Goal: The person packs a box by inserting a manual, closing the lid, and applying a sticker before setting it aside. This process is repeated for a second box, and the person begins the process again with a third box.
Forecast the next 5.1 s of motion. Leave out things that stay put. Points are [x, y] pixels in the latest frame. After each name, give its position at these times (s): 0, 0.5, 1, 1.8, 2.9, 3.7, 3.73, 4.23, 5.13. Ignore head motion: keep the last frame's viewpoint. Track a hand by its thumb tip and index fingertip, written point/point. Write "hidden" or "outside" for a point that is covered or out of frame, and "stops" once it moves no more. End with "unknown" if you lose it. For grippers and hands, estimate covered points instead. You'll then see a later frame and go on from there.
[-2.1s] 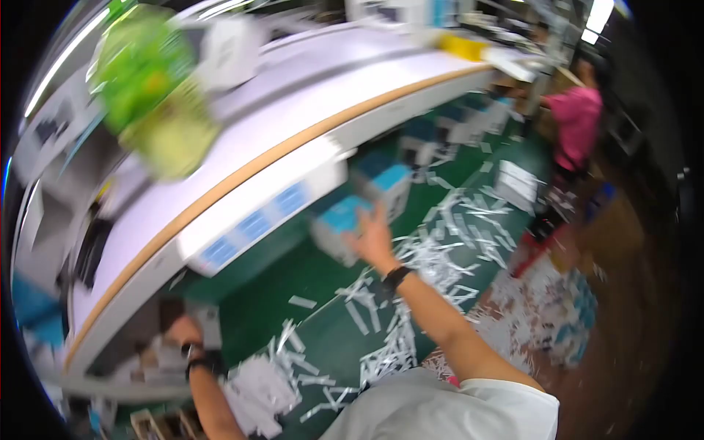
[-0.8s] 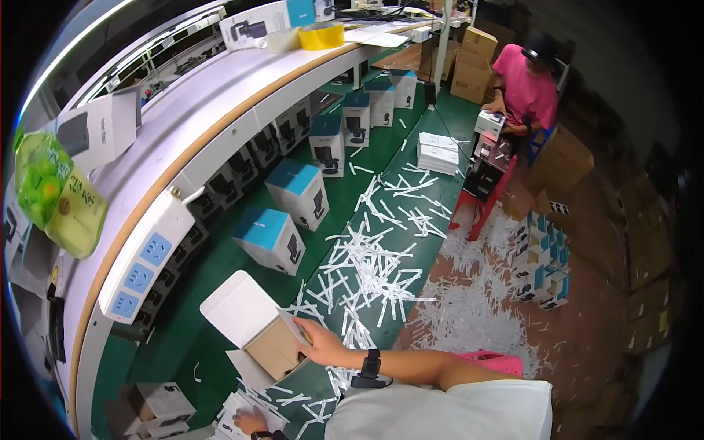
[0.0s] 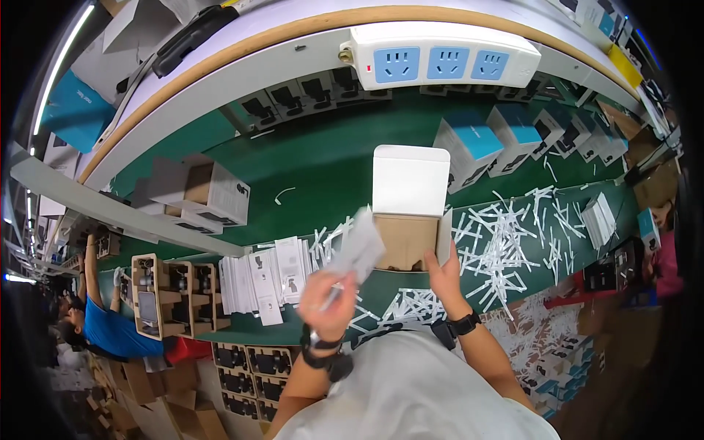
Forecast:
white product box with teal lid: [408, 231] [409, 232] [409, 233] [400, 234] [399, 230] [404, 242] [401, 242] [382, 264] [411, 250]
white folded paper manual: [354, 253] [361, 232] hidden hidden hidden hidden hidden hidden hidden
small yellow hand tool: hidden hidden hidden hidden [396, 226] [474, 188] [473, 190] [420, 257] [453, 282]
left hand: [349, 273]/[338, 278] [367, 254]/[366, 257] [341, 236]/[330, 229] [392, 281]/[376, 238] [406, 276]/[412, 258] [420, 283]/[421, 252] [422, 284]/[421, 251] [413, 278]/[411, 255] [391, 285]/[392, 255]
right hand: [428, 252]/[438, 232] [429, 252]/[440, 232] [433, 251]/[438, 235] [432, 266]/[435, 236] [383, 230]/[393, 224] [475, 174]/[466, 186] [471, 178]/[462, 189] [408, 267]/[411, 253] [432, 287]/[436, 267]

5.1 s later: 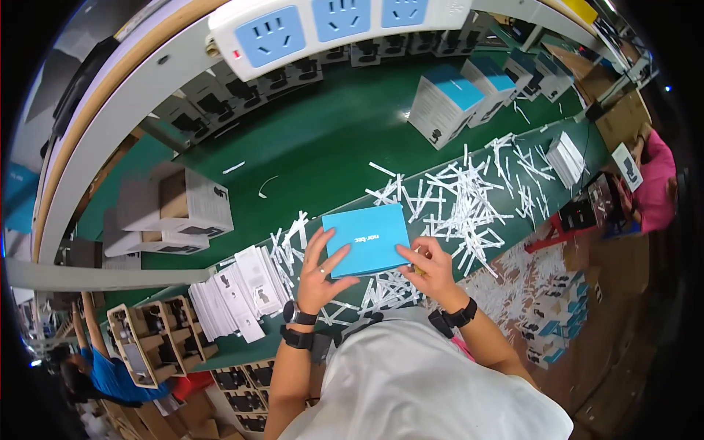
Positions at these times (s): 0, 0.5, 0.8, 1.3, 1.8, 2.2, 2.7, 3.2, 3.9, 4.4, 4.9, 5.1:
white product box with teal lid: [366, 240] [359, 238] [363, 237] [378, 128] [390, 120] stops
white product box with teal lid: [192, 201] [192, 201] [192, 201] [189, 193] [228, 178] [320, 203] [330, 219] [329, 214] [329, 214] [332, 218] [332, 217] [329, 213]
small yellow hand tool: [421, 260] [411, 267] hidden hidden hidden [401, 225] hidden hidden hidden hidden [368, 205] [389, 192]
left hand: [357, 278]/[349, 248] [374, 269]/[377, 244] [372, 266]/[350, 208] [211, 185]/[201, 183] [235, 195]/[232, 177] [349, 241]/[350, 226] [259, 317]/[242, 311] [252, 297]/[234, 291] [307, 244]/[267, 229] [359, 256]/[342, 220] [356, 252]/[344, 223] [355, 253]/[345, 234]
right hand: [400, 269]/[399, 249] [392, 272]/[388, 247] [390, 267]/[385, 218] [398, 130]/[414, 105] [450, 214]/[451, 209] [382, 236]/[387, 202] [378, 230]/[385, 221] [394, 288]/[384, 274] [402, 256]/[399, 245] [369, 206]/[370, 199] [347, 203]/[358, 199] [308, 212]/[316, 207]

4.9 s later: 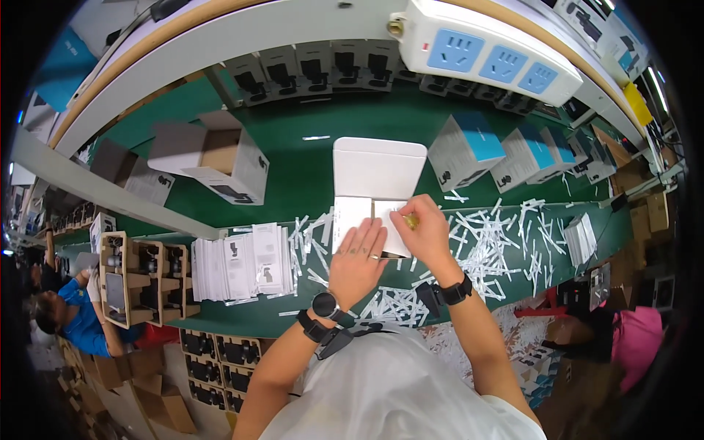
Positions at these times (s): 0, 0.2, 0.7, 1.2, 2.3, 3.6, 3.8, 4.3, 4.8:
white product box with teal lid: [372, 220] [370, 215] [383, 214] [406, 214] [374, 225] [402, 221] [404, 220] [403, 218] [406, 214]
small yellow hand tool: [410, 220] [433, 214] [481, 202] [484, 170] [399, 228] hidden hidden hidden hidden
left hand: [383, 260]/[383, 229] [380, 261]/[378, 240] [399, 250]/[399, 223] [418, 265]/[409, 231] [387, 262]/[386, 241] [377, 257]/[377, 245] [380, 257]/[378, 243] [392, 254]/[392, 229] [401, 248]/[392, 205]
right hand: [393, 212]/[403, 212] [352, 207]/[362, 204] [472, 183]/[471, 179] [483, 142]/[472, 150] [392, 239]/[397, 223] [438, 251]/[437, 241] [442, 248]/[443, 237] [435, 253]/[433, 240] [415, 247]/[420, 204]

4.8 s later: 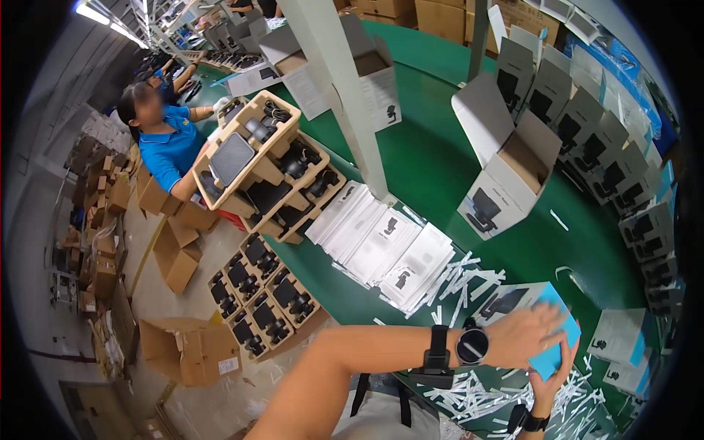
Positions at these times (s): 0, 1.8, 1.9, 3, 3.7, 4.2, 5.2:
white product box with teal lid: [536, 324] [616, 275] stops
white product box with teal lid: [508, 179] [536, 343] [536, 343] [539, 347] [539, 347] [529, 340] [528, 340]
white folded paper manual: [383, 245] [381, 242] [381, 242] [458, 413] hidden hidden hidden
small yellow hand tool: hidden [538, 399] [538, 400] [461, 417] [522, 392] [556, 373] [556, 368]
left hand: [527, 365]/[557, 326] [411, 270]/[397, 246] [410, 268]/[397, 246] [454, 418]/[448, 326] [497, 371]/[526, 334] [492, 375]/[531, 365] [494, 376]/[531, 365]
right hand: [532, 370]/[564, 337] [563, 395]/[557, 376] [562, 397]/[552, 377] [442, 412]/[451, 395] [546, 402]/[553, 380] [555, 359]/[558, 365] [554, 355]/[557, 363]

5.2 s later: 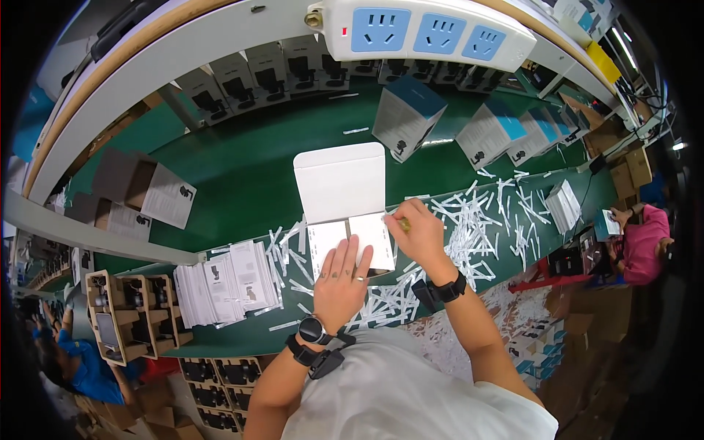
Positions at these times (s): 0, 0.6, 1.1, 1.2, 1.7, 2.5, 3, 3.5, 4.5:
white product box with teal lid: [349, 236] [346, 237] [353, 245] [350, 251] [352, 250] [348, 248] [351, 246] [363, 131] [380, 124]
white product box with teal lid: [161, 192] [161, 192] [161, 192] [161, 192] [161, 192] [161, 192] [161, 192] [178, 184] [337, 239]
small yellow hand tool: [403, 223] [316, 246] [365, 236] [358, 250] [437, 216] hidden hidden hidden hidden
left hand: [363, 279]/[370, 246] [361, 290]/[366, 271] [363, 288]/[358, 258] [355, 286]/[351, 264] [347, 280]/[322, 247] [353, 290]/[356, 260] [354, 279]/[337, 220] [188, 182]/[178, 173] [194, 300]/[193, 300]
right hand: [386, 220]/[398, 220] [302, 252]/[308, 240] [353, 249]/[347, 241] [352, 259]/[350, 250] [438, 204]/[416, 206] [379, 285]/[373, 274] [378, 289]/[377, 236] [390, 135]/[400, 112] [380, 256]/[385, 241]

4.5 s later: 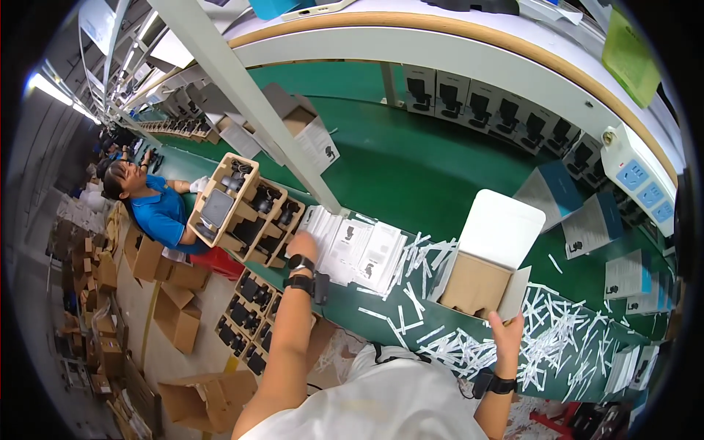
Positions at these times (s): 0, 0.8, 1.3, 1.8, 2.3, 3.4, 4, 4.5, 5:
white folded paper manual: [313, 236] [436, 292] hidden hidden hidden hidden hidden hidden hidden
small yellow hand tool: hidden hidden hidden [522, 300] [507, 299] [504, 294] [491, 300] [503, 289] [489, 312]
left hand: [316, 235]/[314, 235] [445, 289]/[447, 263] [443, 288]/[429, 250] [465, 318]/[484, 292] [464, 317]/[480, 295] [490, 327]/[491, 299] [480, 325]/[485, 296] [477, 324]/[482, 306] [469, 316]/[476, 306]
right hand: [494, 313]/[505, 304] [484, 347]/[486, 340] [490, 324]/[506, 297] [516, 292]/[520, 292] [499, 288]/[504, 288] [499, 292]/[497, 280] [481, 303]/[488, 293] [484, 303]/[490, 292] [476, 318]/[482, 306]

